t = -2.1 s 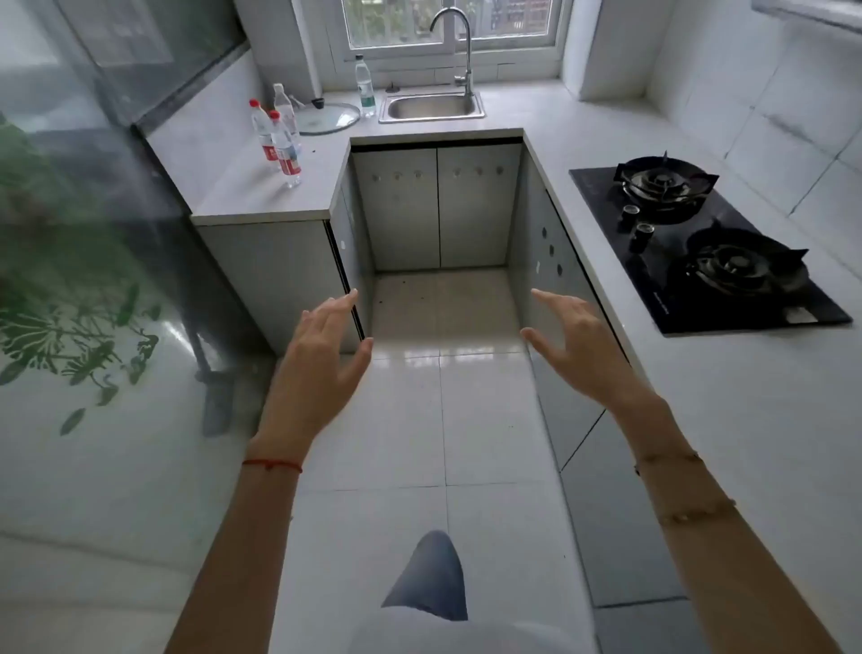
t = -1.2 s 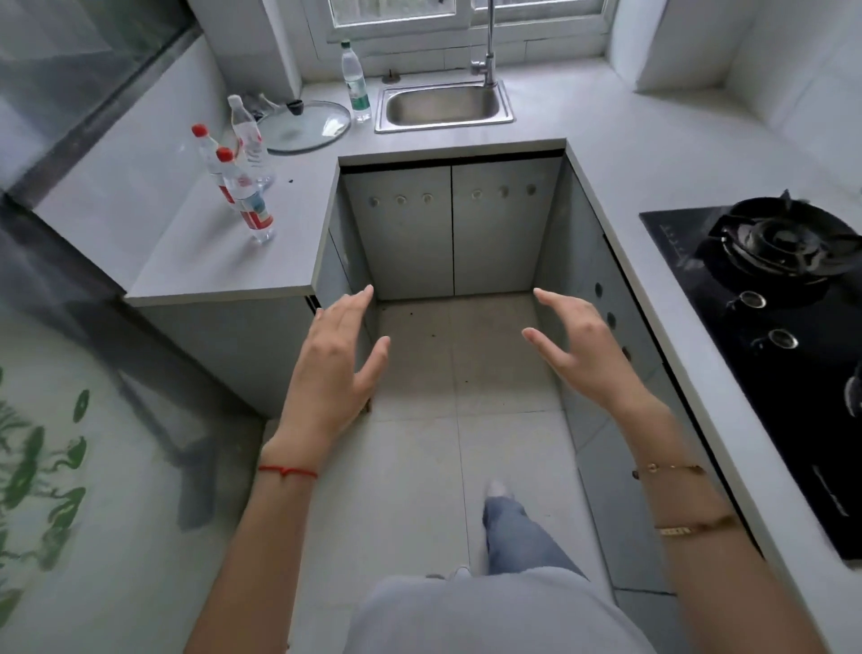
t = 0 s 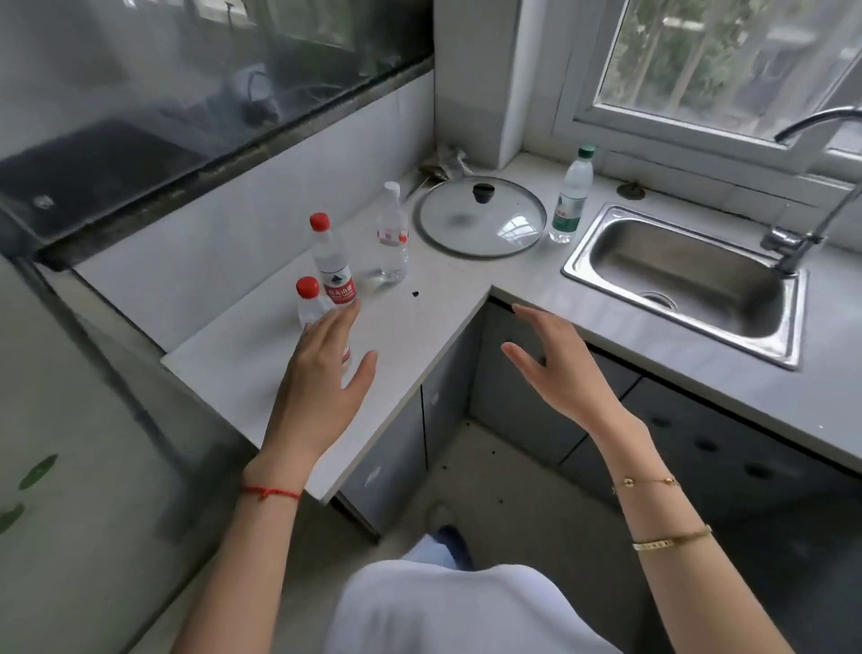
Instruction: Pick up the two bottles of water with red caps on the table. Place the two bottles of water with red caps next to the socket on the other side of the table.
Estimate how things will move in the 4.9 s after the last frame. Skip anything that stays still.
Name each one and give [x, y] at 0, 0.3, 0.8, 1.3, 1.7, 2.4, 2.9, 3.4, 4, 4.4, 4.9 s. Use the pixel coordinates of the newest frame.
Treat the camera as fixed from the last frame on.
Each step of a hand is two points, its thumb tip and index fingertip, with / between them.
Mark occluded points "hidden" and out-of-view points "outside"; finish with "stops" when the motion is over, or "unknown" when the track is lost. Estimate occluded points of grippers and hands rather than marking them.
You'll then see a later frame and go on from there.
red-capped water bottle with blue picture label: [321, 321] [321, 321] [321, 321] [325, 326] [321, 328] [282, 453] outside outside hidden hidden hidden
red-capped water bottle with red and white label: [333, 263] [333, 263] [333, 263] [331, 261] [332, 263] [290, 362] outside outside hidden hidden hidden
left hand: [376, 352]/[359, 299] [341, 285]/[318, 239] [323, 278]/[288, 244] [322, 283]/[306, 275] [317, 291]/[306, 282] [282, 417]/[251, 412] outside unknown
right hand: [506, 343]/[517, 303] [454, 263]/[459, 230] [388, 231]/[385, 209] [320, 229]/[318, 211] [321, 229]/[322, 216] [279, 330]/[265, 307] outside outside unknown

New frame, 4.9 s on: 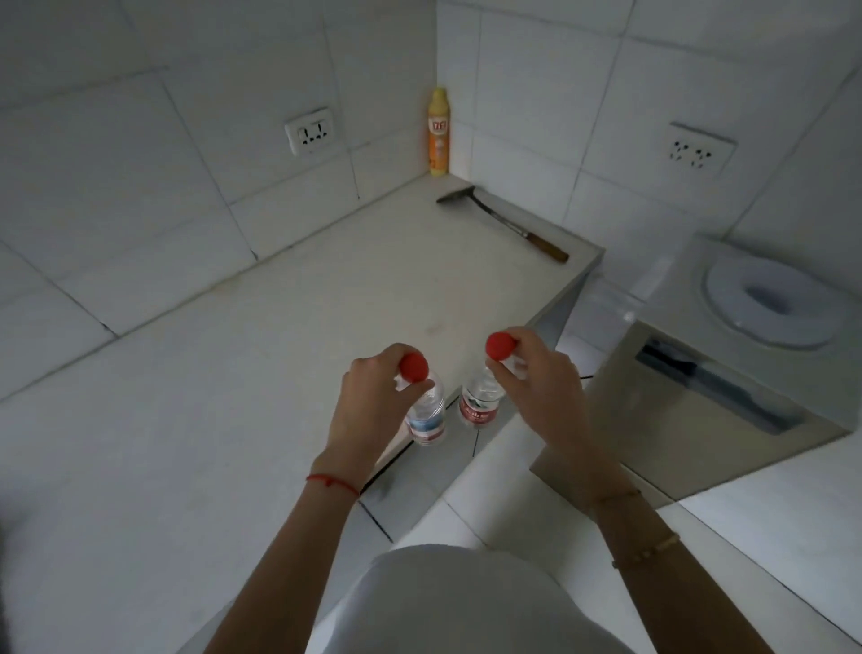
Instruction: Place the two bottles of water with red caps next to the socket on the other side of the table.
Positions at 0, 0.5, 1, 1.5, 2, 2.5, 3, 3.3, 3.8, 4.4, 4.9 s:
red-capped water bottle with blue picture label: [423, 403] [432, 291] [411, 220] [359, 199] [341, 199] [338, 196] [339, 200] [338, 201] [329, 193] stops
red-capped water bottle with red and white label: [485, 384] [464, 281] [425, 224] [377, 205] [358, 200] [353, 195] [351, 197] [350, 197] [347, 192] stops
left hand: [430, 386]/[419, 364] [444, 259]/[430, 247] [419, 184]/[404, 177] [362, 163]/[349, 158] [343, 164]/[331, 161] [338, 156]/[324, 151] [358, 188]/[325, 179] [351, 193]/[328, 188] [345, 185]/[322, 181] [343, 185]/[319, 182] [343, 194]/[308, 188]
right hand: [488, 358]/[504, 337] [470, 235]/[478, 218] [431, 172]/[435, 158] [374, 155]/[378, 145] [348, 150]/[352, 142] [339, 146]/[345, 138] [350, 180]/[354, 163] [350, 180]/[355, 167] [348, 175]/[351, 162] stops

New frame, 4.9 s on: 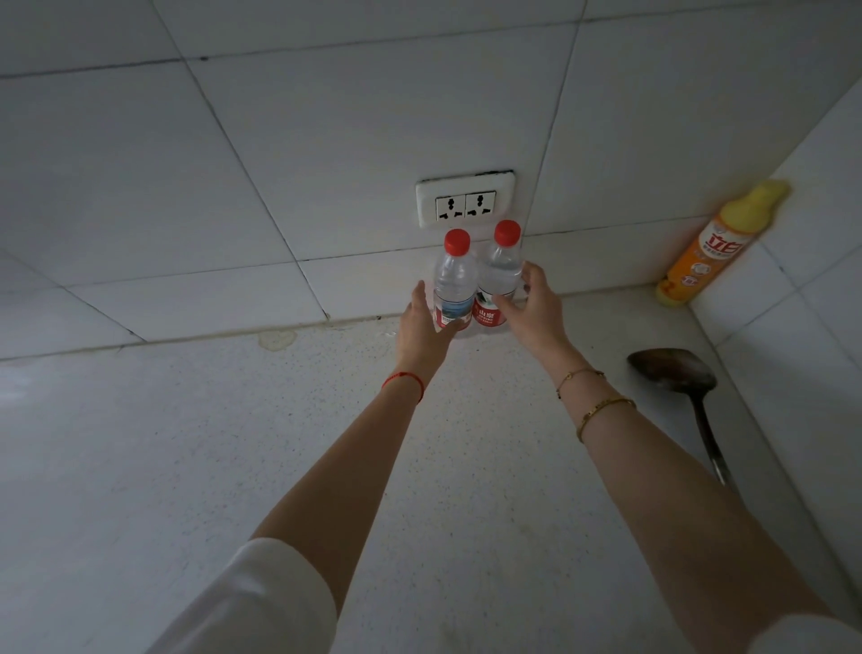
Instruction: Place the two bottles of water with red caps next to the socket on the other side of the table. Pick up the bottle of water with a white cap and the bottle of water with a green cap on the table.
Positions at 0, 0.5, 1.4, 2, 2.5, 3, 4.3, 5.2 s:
left hand: [462, 321]/[419, 282] [405, 382]/[396, 335] outside unknown
right hand: [492, 294]/[517, 264] [516, 351]/[533, 300] outside outside unknown

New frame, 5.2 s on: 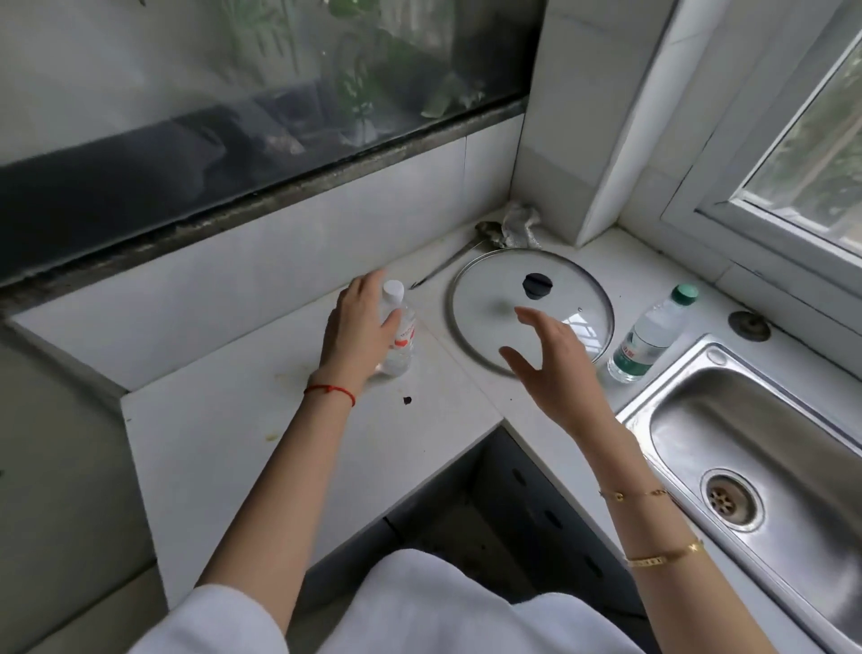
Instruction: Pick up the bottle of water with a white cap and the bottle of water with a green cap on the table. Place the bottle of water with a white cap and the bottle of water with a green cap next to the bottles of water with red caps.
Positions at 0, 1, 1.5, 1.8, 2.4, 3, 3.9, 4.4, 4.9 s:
white-capped clear water bottle: [396, 330] [471, 307] [556, 325] [550, 330] [500, 351] [328, 460] outside hidden hidden
green-capped water bottle: [651, 334] [651, 334] [651, 334] [637, 347] [594, 361] [420, 404] outside outside hidden
left hand: [397, 311]/[382, 275] [475, 271]/[489, 248] [573, 293]/[585, 268] [574, 296]/[586, 269] [516, 324]/[523, 290] [312, 467]/[300, 421] outside unknown
right hand: [502, 348]/[517, 311] [588, 302]/[610, 274] [670, 299]/[695, 282] [672, 309]/[684, 297] [632, 326]/[646, 306] [418, 396]/[417, 371] outside unknown

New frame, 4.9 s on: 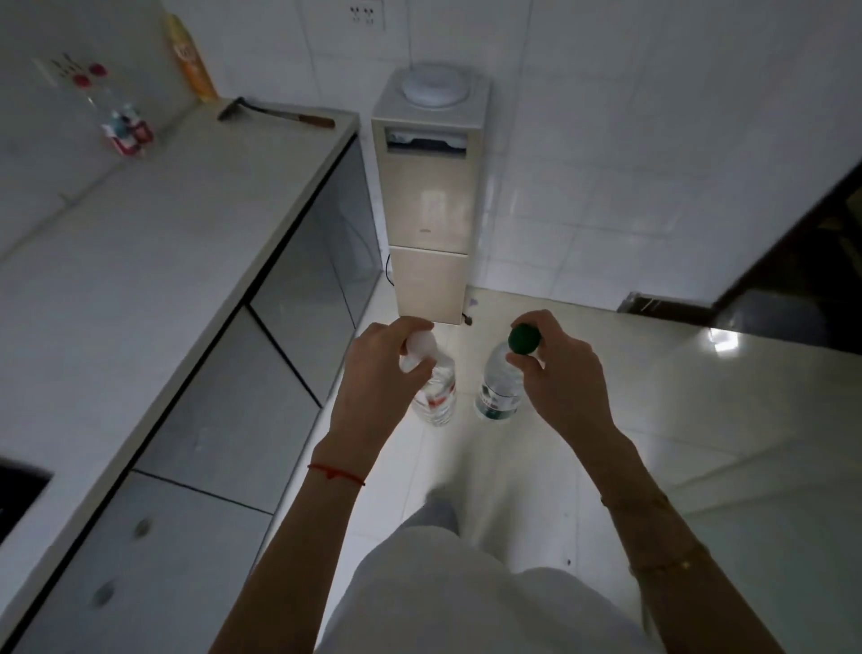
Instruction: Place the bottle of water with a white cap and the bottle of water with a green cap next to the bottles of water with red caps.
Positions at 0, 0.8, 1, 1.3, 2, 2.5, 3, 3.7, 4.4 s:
white-capped clear water bottle: [431, 382] [367, 181] [347, 160] [321, 127] [222, 86] [157, 78] [127, 80] [126, 88] [128, 110]
green-capped water bottle: [505, 376] [406, 182] [380, 157] [341, 122] [231, 79] [167, 72] [137, 74] [138, 78] [138, 95]
left hand: [429, 361]/[428, 328] [363, 172]/[357, 151] [340, 152]/[333, 131] [313, 121]/[301, 102] [212, 77]/[200, 62] [148, 70]/[136, 56] [116, 71]/[105, 60] [123, 79]/[91, 67] [142, 115]/[122, 119]
right hand: [510, 353]/[522, 331] [402, 153]/[407, 137] [375, 132]/[378, 118] [334, 99]/[331, 84] [215, 62]/[208, 48] [148, 58]/[143, 46] [115, 60]/[110, 50] [122, 71]/[118, 58] [147, 108]/[144, 99]

